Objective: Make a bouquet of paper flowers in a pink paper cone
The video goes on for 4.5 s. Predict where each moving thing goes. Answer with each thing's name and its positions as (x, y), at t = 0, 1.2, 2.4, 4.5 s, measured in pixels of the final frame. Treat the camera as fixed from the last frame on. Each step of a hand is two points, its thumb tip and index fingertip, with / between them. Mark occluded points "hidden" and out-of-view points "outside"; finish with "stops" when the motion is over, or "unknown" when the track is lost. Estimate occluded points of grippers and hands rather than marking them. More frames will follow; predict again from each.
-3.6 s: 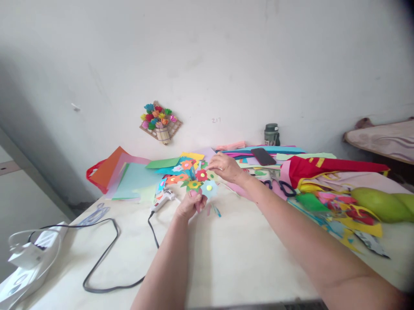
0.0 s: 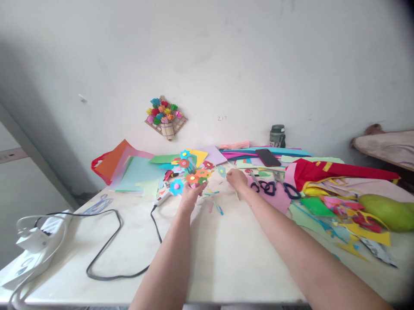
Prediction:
paper flower bouquet in a pink cone: (192, 176) (201, 176) (203, 176) hidden
left hand: (207, 182)/(202, 187) (211, 190)/(205, 197) (215, 190)/(208, 194) unknown
right hand: (228, 178)/(226, 178) (228, 149)/(232, 151) (216, 163)/(219, 165) (220, 170)/(215, 165)

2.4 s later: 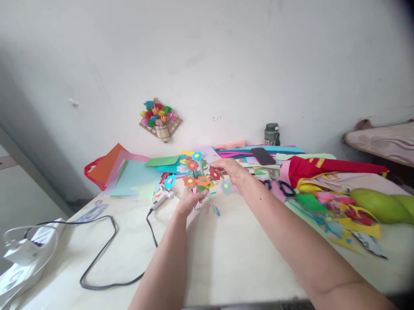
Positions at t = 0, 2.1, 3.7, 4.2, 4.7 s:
right hand: (210, 164)/(213, 166) (215, 171)/(210, 166) (205, 173)/(204, 173) (204, 178)/(201, 177) (203, 179)/(198, 177)

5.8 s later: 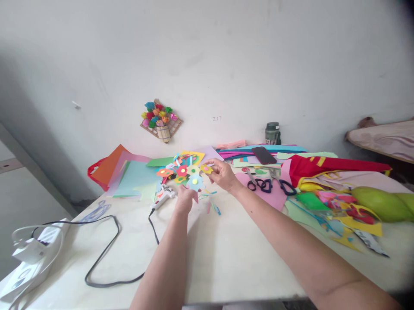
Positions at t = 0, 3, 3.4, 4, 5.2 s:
paper flower bouquet in a pink cone: (185, 176) (193, 171) (194, 170) (197, 168) (186, 159)
left hand: (201, 187)/(198, 187) (208, 181)/(204, 178) (208, 180)/(204, 180) (212, 179)/(208, 178) (199, 168)/(192, 170)
right hand: (203, 173)/(202, 166) (204, 194)/(202, 191) (201, 190)/(203, 192) (205, 193)/(202, 186) (200, 202)/(196, 202)

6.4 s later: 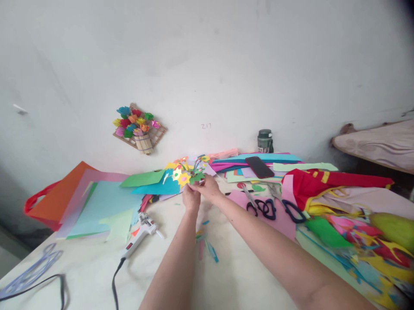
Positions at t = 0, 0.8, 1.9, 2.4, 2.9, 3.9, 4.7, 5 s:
paper flower bouquet in a pink cone: (191, 173) (215, 156) (218, 159) (217, 160) (227, 151) (205, 166) (200, 169) (193, 167)
left hand: (198, 184)/(196, 185) (209, 184)/(201, 181) (202, 184)/(198, 185) (201, 183)/(198, 184) (202, 184)/(199, 185) (209, 184)/(207, 180) (206, 183)/(200, 181) (203, 182)/(196, 180)
right hand: (190, 185)/(194, 181) (211, 165)/(214, 163) (218, 167)/(217, 162) (215, 168)/(214, 167) (222, 156)/(225, 159) (205, 175)/(207, 176) (202, 181)/(203, 180) (210, 168)/(209, 170)

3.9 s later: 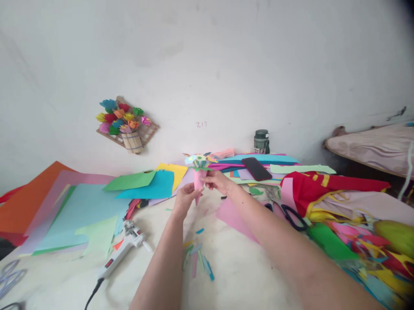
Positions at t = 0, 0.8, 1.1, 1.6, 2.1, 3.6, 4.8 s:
paper flower bouquet in a pink cone: (199, 169) (194, 171) (187, 170) (184, 169) (188, 168) (194, 176) (193, 176)
left hand: (204, 189)/(202, 184) (201, 187)/(194, 184) (197, 186)/(190, 184) (195, 184)/(184, 184) (198, 184)/(191, 182) (208, 191)/(200, 184) (199, 187)/(200, 183)
right hand: (200, 179)/(202, 179) (197, 186)/(198, 184) (205, 171)/(204, 173) (211, 161)/(208, 172) (197, 184)/(195, 182) (193, 182)/(195, 179) (193, 182)/(193, 181)

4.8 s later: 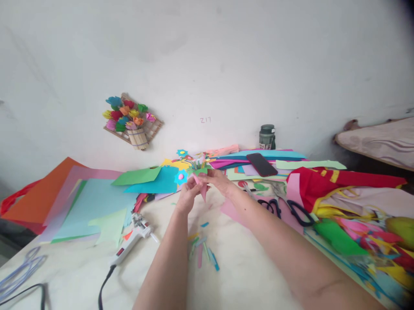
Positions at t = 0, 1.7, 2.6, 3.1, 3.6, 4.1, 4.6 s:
right hand: (198, 177)/(198, 176) (196, 193)/(200, 192) (209, 185)/(201, 179) (201, 183)/(202, 177) (201, 184)/(202, 178) (202, 181)/(204, 176) (217, 174)/(213, 170)

